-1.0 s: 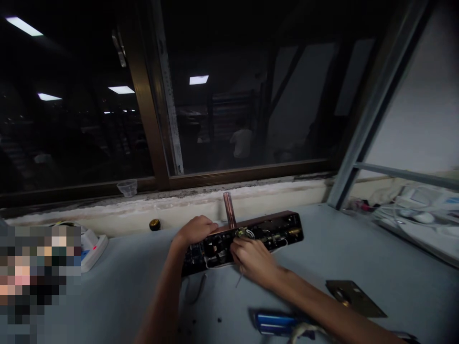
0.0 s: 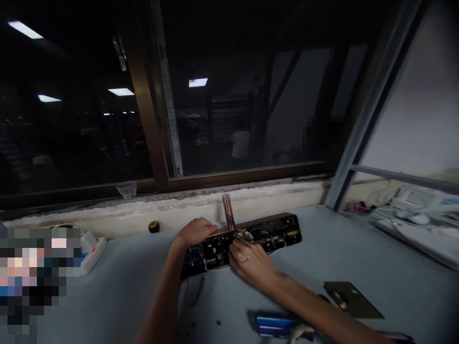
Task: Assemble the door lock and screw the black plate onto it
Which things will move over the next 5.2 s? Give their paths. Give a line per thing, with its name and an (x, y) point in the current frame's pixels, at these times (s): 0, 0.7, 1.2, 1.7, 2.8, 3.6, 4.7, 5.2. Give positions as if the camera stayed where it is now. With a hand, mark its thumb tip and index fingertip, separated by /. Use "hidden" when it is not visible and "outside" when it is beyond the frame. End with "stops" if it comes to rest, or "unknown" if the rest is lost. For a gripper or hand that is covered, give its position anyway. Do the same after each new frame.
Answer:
right hand: (233, 253)/(232, 258) (234, 252)/(234, 258) (237, 259)/(231, 261) (237, 258)/(231, 259) (204, 272)/(199, 273) (203, 266)/(198, 269) (203, 269)/(198, 270) (203, 270)/(195, 265)

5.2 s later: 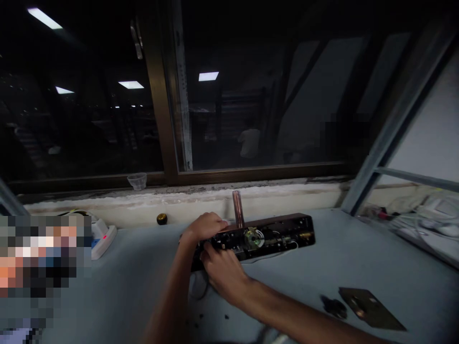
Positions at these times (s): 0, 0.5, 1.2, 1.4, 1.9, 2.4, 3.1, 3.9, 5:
left hand: (226, 223)/(222, 235) (226, 223)/(222, 235) (226, 224)/(222, 235) (225, 224)/(222, 235) (226, 224)/(223, 235) (226, 223)/(223, 234) (225, 222)/(223, 234) (200, 262)/(203, 262) (219, 249)/(216, 256)
right hand: (211, 263)/(203, 259) (213, 263)/(203, 258) (214, 262)/(204, 256) (215, 261)/(204, 255) (214, 259)/(204, 257) (214, 265)/(203, 259) (211, 266)/(201, 256) (354, 211)/(339, 216) (339, 227)/(328, 228)

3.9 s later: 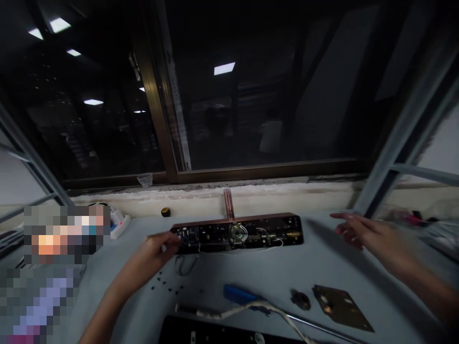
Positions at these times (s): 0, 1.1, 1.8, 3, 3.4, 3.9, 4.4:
left hand: (176, 245)/(181, 246) (202, 239)/(202, 245) (204, 239)/(203, 245) (204, 239)/(203, 244) (204, 238)/(204, 241) stops
right hand: (343, 213)/(330, 217) (329, 228)/(320, 229) (317, 232)/(308, 230) unknown

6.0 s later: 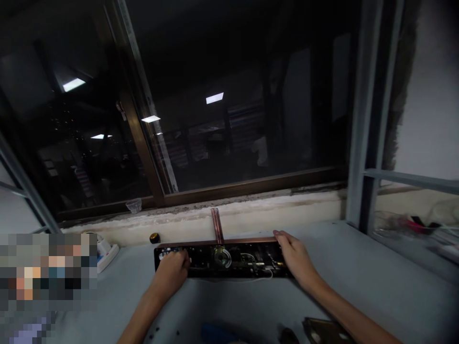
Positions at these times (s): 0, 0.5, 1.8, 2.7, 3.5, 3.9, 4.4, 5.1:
left hand: (185, 261)/(189, 267) (186, 261)/(187, 267) (179, 295)/(181, 306) (177, 264)/(174, 259) (169, 256)/(172, 256) (170, 255)/(169, 257) (170, 256)/(170, 259) (169, 264)/(172, 267)

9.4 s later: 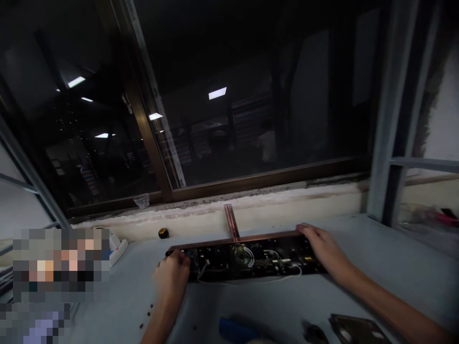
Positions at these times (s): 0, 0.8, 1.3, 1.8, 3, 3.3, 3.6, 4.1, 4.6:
left hand: (182, 258)/(184, 262) (182, 255)/(181, 256) (181, 254)/(184, 244) (178, 254)/(183, 242) (196, 260)/(199, 257) (200, 269)/(204, 271) (201, 262)/(205, 266) stops

